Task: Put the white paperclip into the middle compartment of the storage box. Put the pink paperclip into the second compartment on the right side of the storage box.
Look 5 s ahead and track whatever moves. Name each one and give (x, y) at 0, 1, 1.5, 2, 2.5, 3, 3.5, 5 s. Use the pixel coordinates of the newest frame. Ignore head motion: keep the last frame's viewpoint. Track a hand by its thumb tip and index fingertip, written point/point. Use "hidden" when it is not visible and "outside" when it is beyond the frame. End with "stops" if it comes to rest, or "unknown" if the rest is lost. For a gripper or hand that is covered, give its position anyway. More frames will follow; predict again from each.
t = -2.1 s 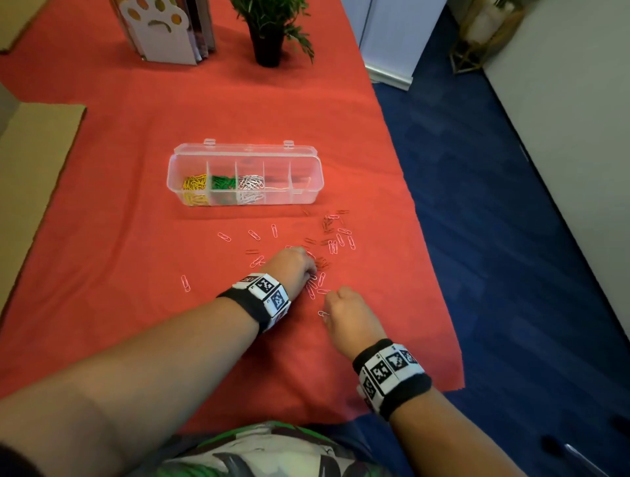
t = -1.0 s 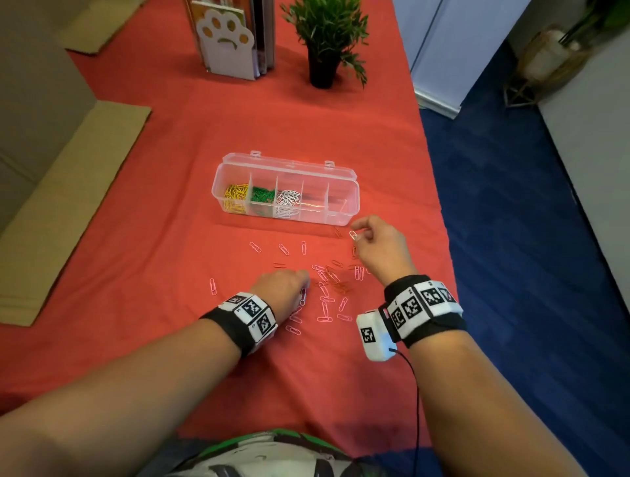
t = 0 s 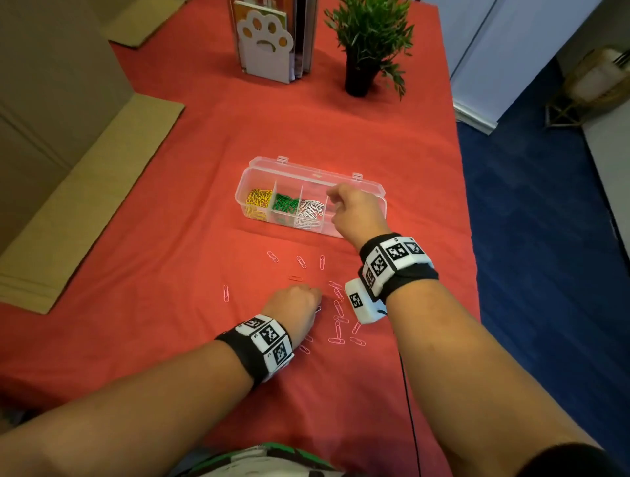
left hand: (312, 307)/(313, 300) (304, 208)/(301, 205) (300, 212)/(294, 213) (299, 212)/(293, 210) (276, 286)/(277, 283) (282, 336)/(282, 327) (271, 329)/(276, 323) (229, 288)/(230, 284)
right hand: (342, 206)/(328, 193) (338, 234)/(328, 222) (340, 240)/(332, 236) (331, 213)/(327, 213) (347, 242)/(339, 246) (299, 349)/(304, 335) (317, 334)/(312, 329) (347, 307)/(343, 310)

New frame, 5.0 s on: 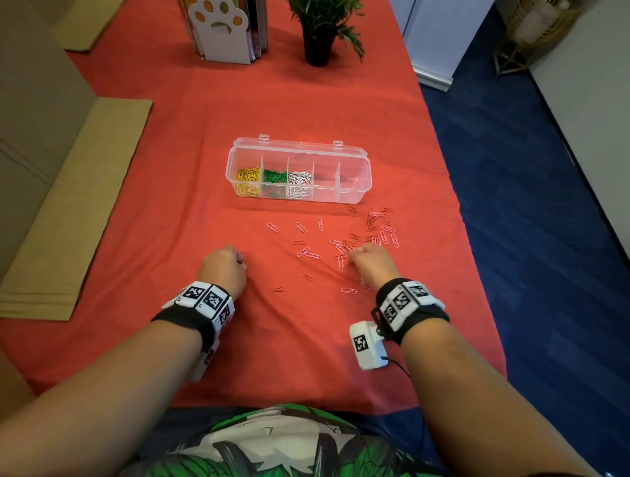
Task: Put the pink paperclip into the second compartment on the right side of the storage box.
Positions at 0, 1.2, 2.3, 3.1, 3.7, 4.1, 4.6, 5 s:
left hand: (240, 261)/(239, 258) (309, 251)/(305, 250) (274, 227)/(266, 226) (305, 241)/(315, 238) (314, 256)/(305, 255) (306, 236)/(319, 238) (300, 231)/(308, 224) (292, 224)/(295, 220)
right hand: (352, 257)/(349, 259) (340, 245)/(342, 235) (326, 222)/(323, 213) (365, 244)/(350, 243) (354, 260)/(344, 260) (349, 246)/(354, 245) (348, 241)/(337, 238) (339, 242)/(333, 242)

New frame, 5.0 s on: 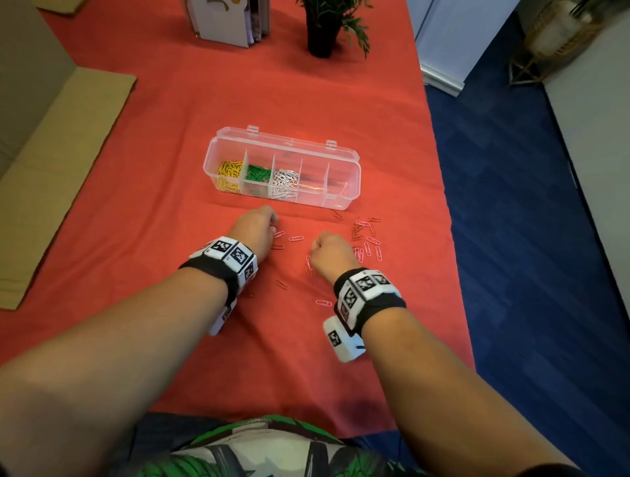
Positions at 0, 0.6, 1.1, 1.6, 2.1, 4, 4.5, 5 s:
bunch of pink paperclips: hidden hidden (272, 243) hidden hidden hidden (300, 183) (312, 185)
left hand: (271, 227)/(274, 223) (275, 232)/(274, 234) (281, 218)/(285, 226) (304, 238)/(301, 234) (294, 242)/(310, 241) (329, 296)/(324, 299) (310, 176)/(321, 169) (283, 181)/(287, 167)
right hand: (319, 250)/(313, 249) (310, 251)/(314, 248) (359, 235)/(356, 238) (343, 276)/(356, 268) (348, 285)/(354, 273) (371, 281)/(361, 277) (374, 247)/(363, 234) (349, 181)/(330, 167)

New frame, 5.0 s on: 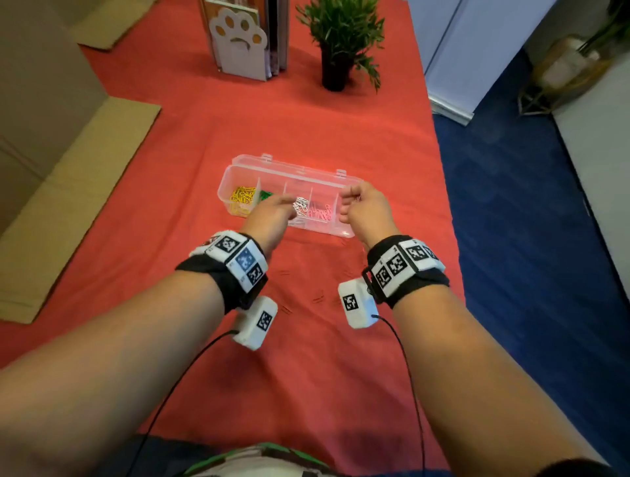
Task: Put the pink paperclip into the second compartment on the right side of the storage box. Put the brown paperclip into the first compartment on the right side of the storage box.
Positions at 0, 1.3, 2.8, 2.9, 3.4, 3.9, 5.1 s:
left hand: (293, 210)/(297, 197) (351, 289)/(355, 287) (359, 295)/(360, 289) (356, 296)/(354, 291) (341, 293)/(341, 285) (349, 287)/(346, 286) (301, 186)/(313, 180)
right hand: (356, 212)/(338, 198) (389, 291)/(384, 278) (382, 273)/(373, 270) (387, 282)/(377, 279) (375, 283)/(374, 277) (379, 296)/(382, 293) (333, 201)/(324, 196)

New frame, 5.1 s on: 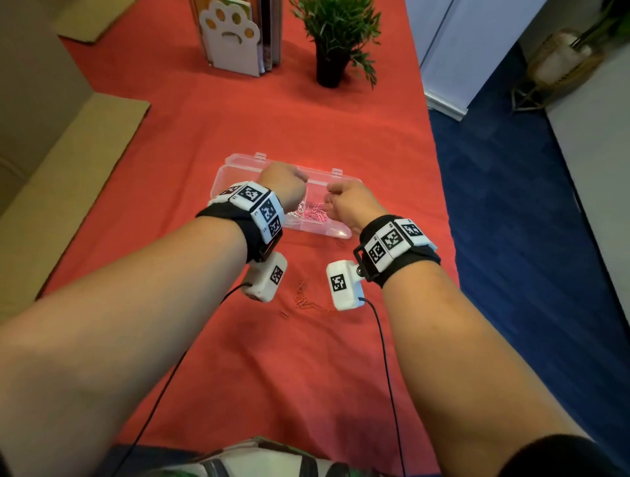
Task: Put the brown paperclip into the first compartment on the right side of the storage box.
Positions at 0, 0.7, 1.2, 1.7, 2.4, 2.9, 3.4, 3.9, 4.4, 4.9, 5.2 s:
left hand: (297, 188)/(308, 181) (258, 331)/(262, 314) (249, 322)/(257, 320) (266, 295)/(274, 294) (280, 306)/(287, 308) (304, 284)/(298, 285) (302, 291)/(306, 285) (291, 278)/(292, 287) (301, 295)/(300, 289) (303, 307)/(294, 297) (295, 301)/(297, 296)
right hand: (329, 202)/(320, 197) (312, 305)/(305, 297) (312, 307)/(308, 303) (335, 303)/(327, 299) (336, 314)/(326, 309) (335, 301)/(339, 299) (335, 307)/(332, 306) (332, 319)/(336, 312) (340, 321)/(331, 311) (360, 320)/(339, 309) (348, 313)/(337, 314)

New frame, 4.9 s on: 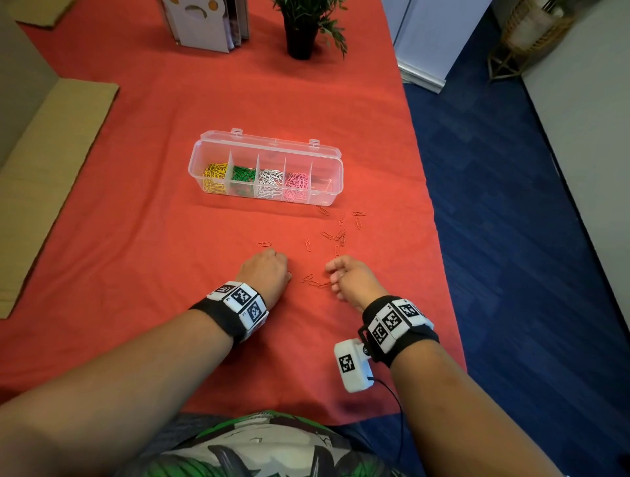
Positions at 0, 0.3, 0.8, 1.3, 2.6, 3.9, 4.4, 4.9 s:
left hand: (290, 271)/(281, 264) (281, 265)/(283, 262) (268, 240)/(264, 243) (268, 246)/(266, 253) (296, 236)/(299, 241) (312, 235)/(323, 228) (321, 232)/(326, 230) (318, 226)/(321, 224)
right hand: (345, 278)/(325, 270) (334, 273)/(323, 275) (324, 282)/(317, 274) (315, 276)/(313, 273) (340, 238)/(344, 235) (370, 200)/(358, 198) (358, 228)/(356, 220) (363, 222)/(358, 222)

